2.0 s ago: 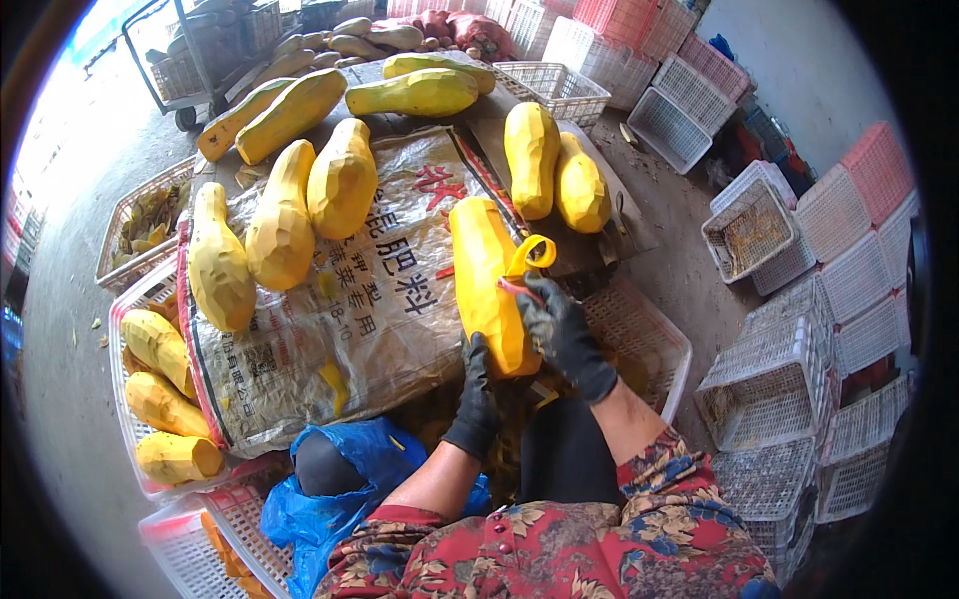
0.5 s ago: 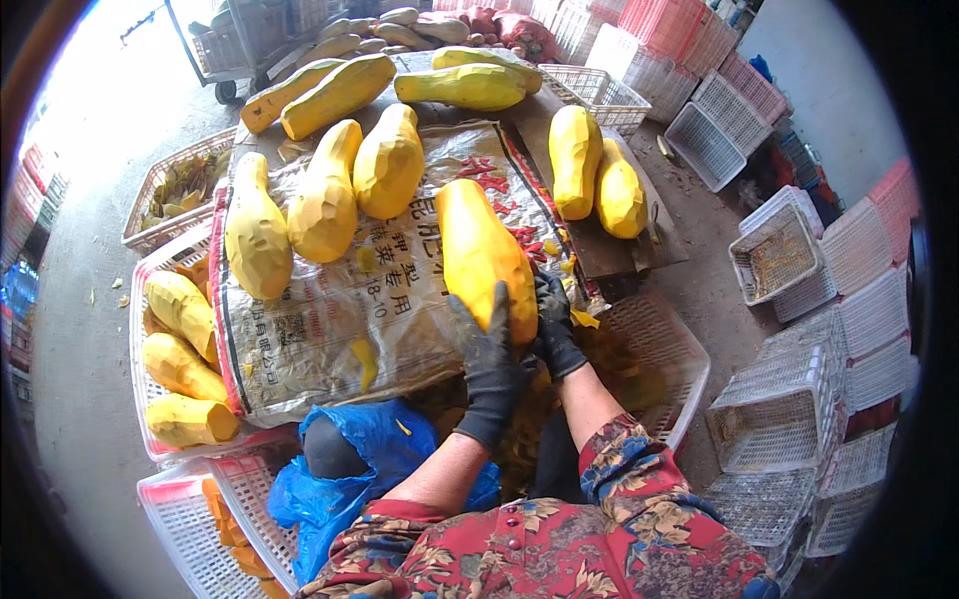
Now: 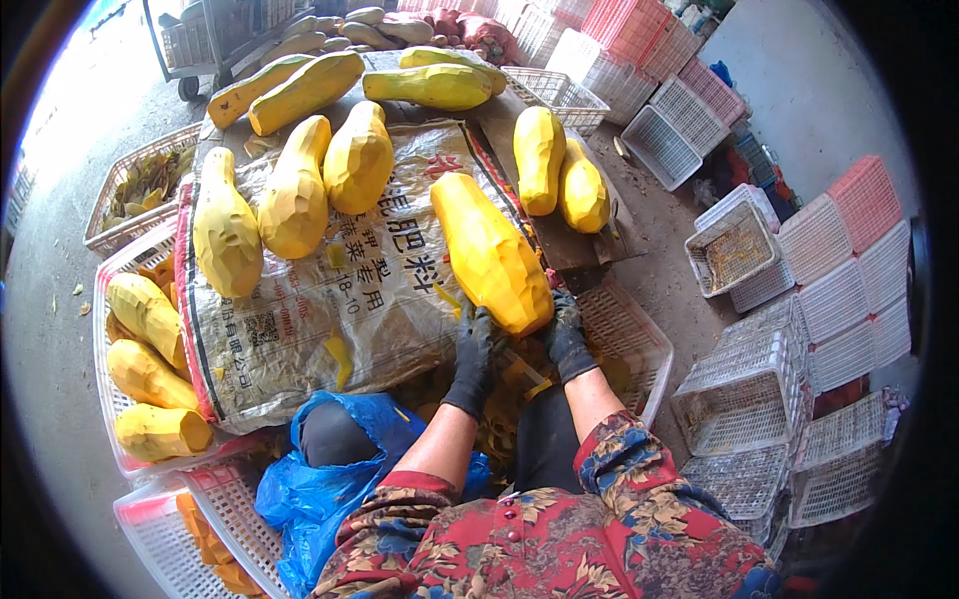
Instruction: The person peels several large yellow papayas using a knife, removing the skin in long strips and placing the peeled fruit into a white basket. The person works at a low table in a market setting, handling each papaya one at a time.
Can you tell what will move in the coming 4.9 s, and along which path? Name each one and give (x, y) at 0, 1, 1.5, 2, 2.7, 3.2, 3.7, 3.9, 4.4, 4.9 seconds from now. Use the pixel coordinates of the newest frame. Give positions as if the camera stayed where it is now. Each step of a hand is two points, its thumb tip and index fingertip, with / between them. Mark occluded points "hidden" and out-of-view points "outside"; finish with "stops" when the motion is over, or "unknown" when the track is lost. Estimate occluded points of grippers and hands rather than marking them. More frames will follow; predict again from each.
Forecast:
peeled orange-yellow papaya: (491, 255) (512, 231) (509, 227) (486, 224) (493, 225) (479, 231) (482, 226) (482, 224) (484, 221) (498, 223)
pink hand peeler: (553, 280) (564, 246) (555, 234) (539, 243) (540, 205) (528, 222) (527, 211) (507, 201) (510, 220) (528, 191)
left hand: (485, 312)/(475, 296) (528, 285)/(491, 258) (491, 270)/(508, 270) (456, 258)/(472, 247) (470, 234)/(465, 228) (466, 270)/(475, 260) (472, 270)/(509, 259) (485, 267)/(518, 259) (508, 262)/(496, 257) (516, 271)/(507, 263)
right hand: (553, 284)/(538, 279) (570, 256)/(556, 249) (559, 242)/(556, 228) (535, 237)/(534, 225) (534, 203)/(531, 200) (528, 231)/(523, 222) (534, 223)/(531, 199) (514, 208)/(512, 190) (514, 223)/(511, 207) (535, 201)/(538, 185)

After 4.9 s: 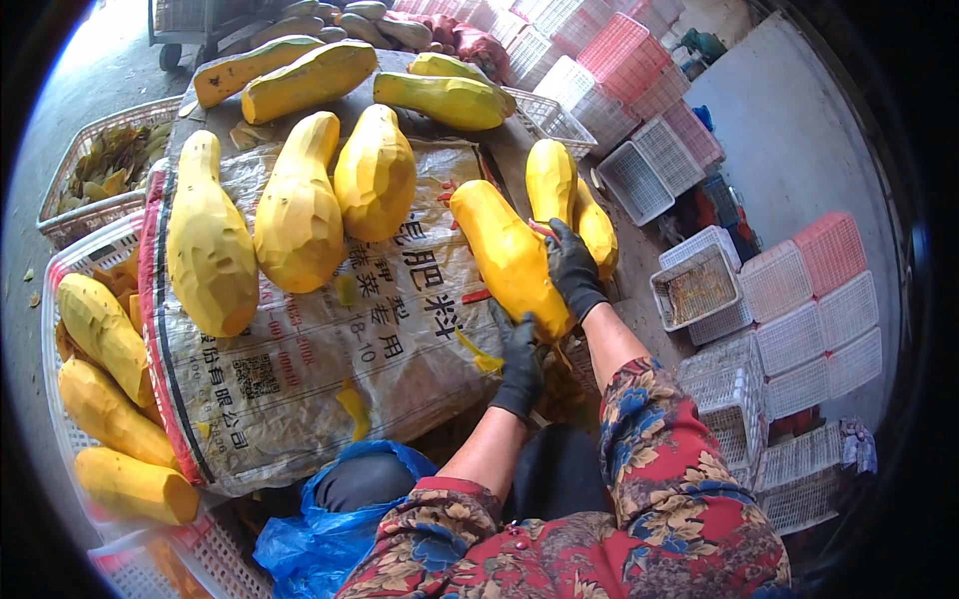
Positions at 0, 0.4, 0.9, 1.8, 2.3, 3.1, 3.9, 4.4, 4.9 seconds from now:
pink hand peeler: (542, 231) (554, 245) (521, 209) (551, 273) (523, 205) (534, 237) (539, 251) (542, 248) (542, 287)
left hand: (528, 314)/(511, 302) (525, 310)/(526, 301) (526, 310)/(540, 303) (549, 313)/(526, 302) (545, 313)/(522, 303) (561, 313)/(504, 296) (522, 310)/(543, 299) stops
right hand: (549, 242)/(553, 226) (560, 256)/(561, 241) (526, 215)/(530, 205) (555, 265)/(560, 257) (528, 208)/(527, 201) (542, 248)/(543, 226) (543, 268)/(544, 244) (549, 260)/(549, 238) (550, 300)/(551, 273)

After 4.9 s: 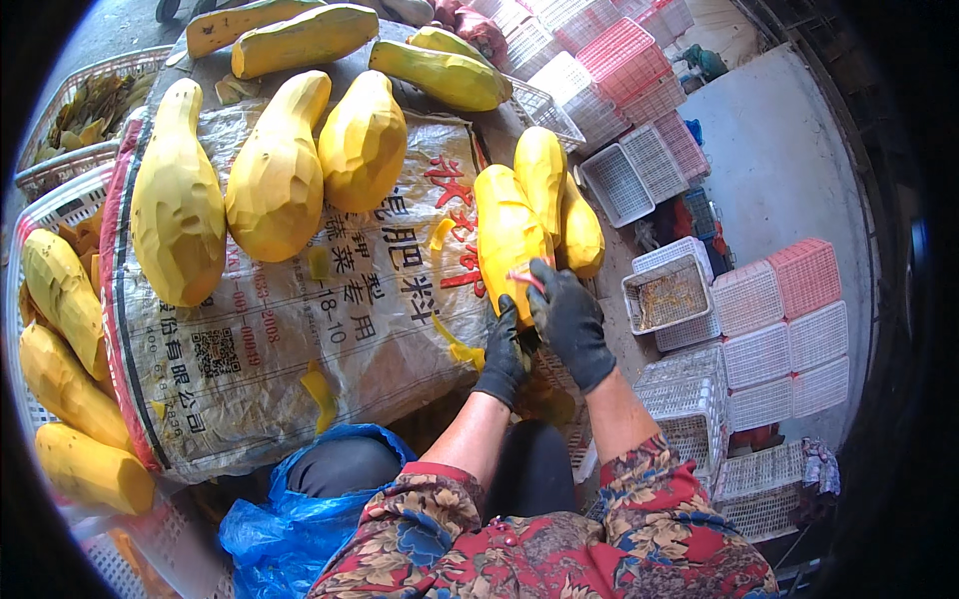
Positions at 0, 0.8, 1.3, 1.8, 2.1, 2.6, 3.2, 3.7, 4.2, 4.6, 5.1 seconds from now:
peeled orange-yellow papaya: (511, 243) (511, 242) (503, 246) (507, 246) (483, 244) (482, 288) outside outside outside outside outside
pink hand peeler: (526, 279) (519, 303) (573, 287) (545, 234) (511, 223) (502, 254) (446, 421) (368, 418) (360, 369) (347, 397) (348, 387)
left hand: (506, 297)/(519, 290) (478, 301)/(508, 282) (487, 297)/(512, 293) (491, 233)/(477, 211) (476, 199)/(474, 195) (468, 261)/(468, 243) (249, 560)/(282, 490) unknown
right hand: (533, 293)/(537, 265) (520, 329)/(517, 297) (572, 303)/(582, 272) (534, 245)/(548, 225) (504, 234)/(496, 220) (522, 247)/(507, 235) (491, 454)/(422, 422) (375, 413)/(335, 400) (364, 367)/(340, 358) (347, 386)/(327, 390) (357, 398)/(338, 387)

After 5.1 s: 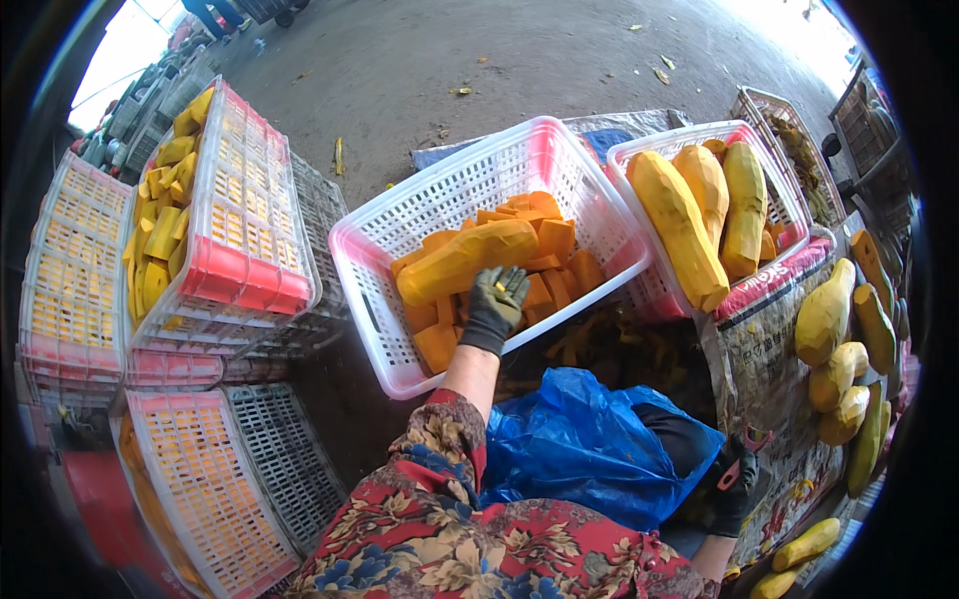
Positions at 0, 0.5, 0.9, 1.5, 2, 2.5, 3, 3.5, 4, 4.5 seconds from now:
peeled orange-yellow papaya: (468, 259) (478, 261) (478, 261) (478, 261) (476, 267) (479, 265) (490, 240) (622, 267) (759, 459) (797, 518)
pink hand peeler: (743, 455) (739, 459) (743, 471) (773, 422) (604, 215) (542, 230) (547, 202) (733, 283) (788, 510) (747, 583)
left hand: (482, 267)/(500, 261) (599, 342)/(621, 344) (603, 349)/(619, 343) (399, 277)/(412, 269) (401, 278)/(417, 279) (409, 272)/(417, 271) (389, 260)/(410, 254) (462, 230)/(452, 185) (723, 402)/(757, 318) (858, 440)/(863, 431)
right hand: (734, 462)/(744, 449) (731, 465)/(739, 452) (738, 467)/(740, 453) (769, 422)/(761, 408) (594, 208)/(582, 207) (530, 258)/(525, 232) (537, 203)/(532, 202) (728, 280)/(714, 255) (762, 516)/(787, 495) (738, 582)/(748, 567)

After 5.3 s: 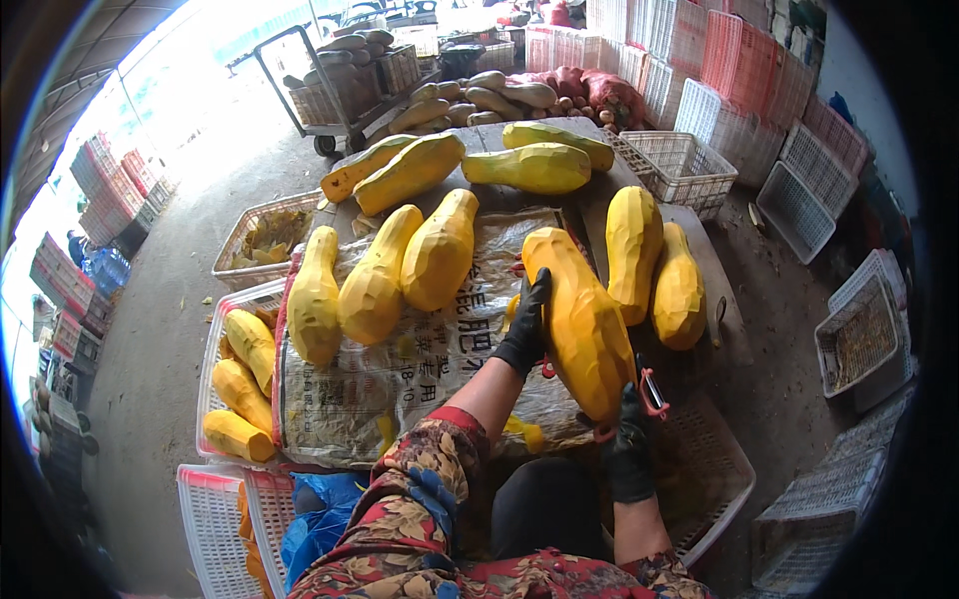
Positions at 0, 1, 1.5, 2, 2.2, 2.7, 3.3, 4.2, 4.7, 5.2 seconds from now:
peeled orange-yellow papaya: (581, 323) (567, 264) stops
pink hand peeler: (649, 395) (681, 451) (610, 408) (679, 468) (655, 424) (653, 479) (720, 362) (693, 290) hidden hidden
left hand: (538, 274)/(551, 266) (629, 410)/(627, 371) (508, 399)/(482, 368) (645, 459)/(652, 433) (536, 376)/(530, 349) (481, 407)/(477, 380) (649, 487)/(659, 463) (637, 492)/(639, 474) (655, 474)/(650, 469) (653, 450)/(663, 435)
right hand: (603, 410)/(619, 383) (681, 440)/(679, 432) (609, 413)/(616, 388) (673, 465)/(675, 450) (645, 427)/(649, 405) (647, 478)/(648, 459) (721, 359)/(717, 347) (690, 289)/(694, 285) (694, 338)/(692, 332) (692, 338)/(689, 335)

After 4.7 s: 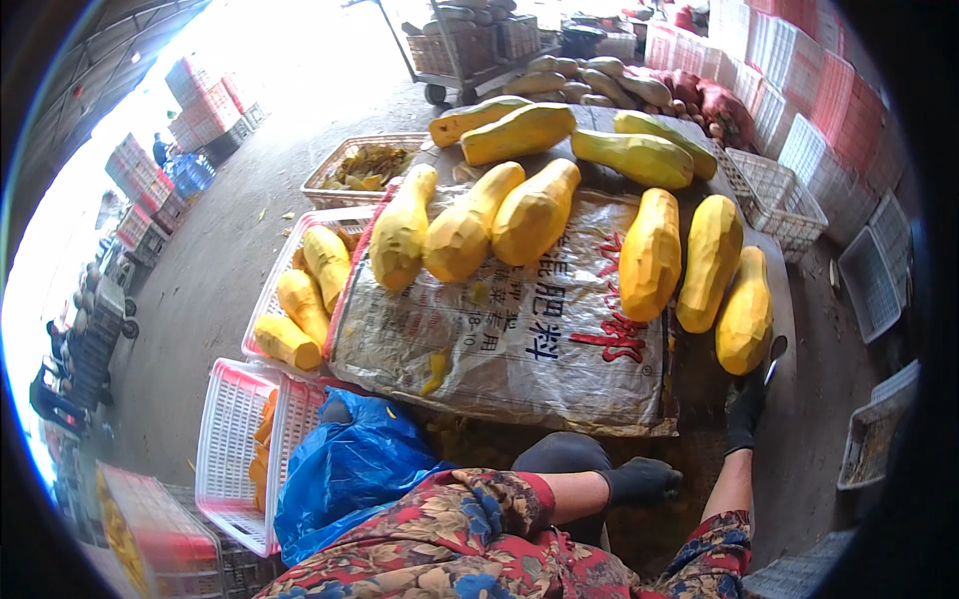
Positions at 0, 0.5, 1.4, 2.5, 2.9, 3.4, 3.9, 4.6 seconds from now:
long peeled yellow papaya: (286, 341) (286, 341) (286, 341) (277, 342) (271, 340) (330, 251) (628, 240) (575, 256)
left hand: (670, 493)/(667, 487) (679, 466)/(693, 453) (283, 383)/(298, 376) (262, 357)/(287, 346) (262, 355)/(283, 344) (321, 312)/(322, 291) (604, 257)/(600, 233) (443, 328)/(470, 315)
right hand: (747, 373)/(747, 367) (745, 374)/(743, 370) (394, 332)/(396, 306) (256, 348)/(285, 343) (272, 359)/(285, 346) (319, 345)/(365, 275) (636, 316)/(643, 294) (598, 302)/(607, 277)

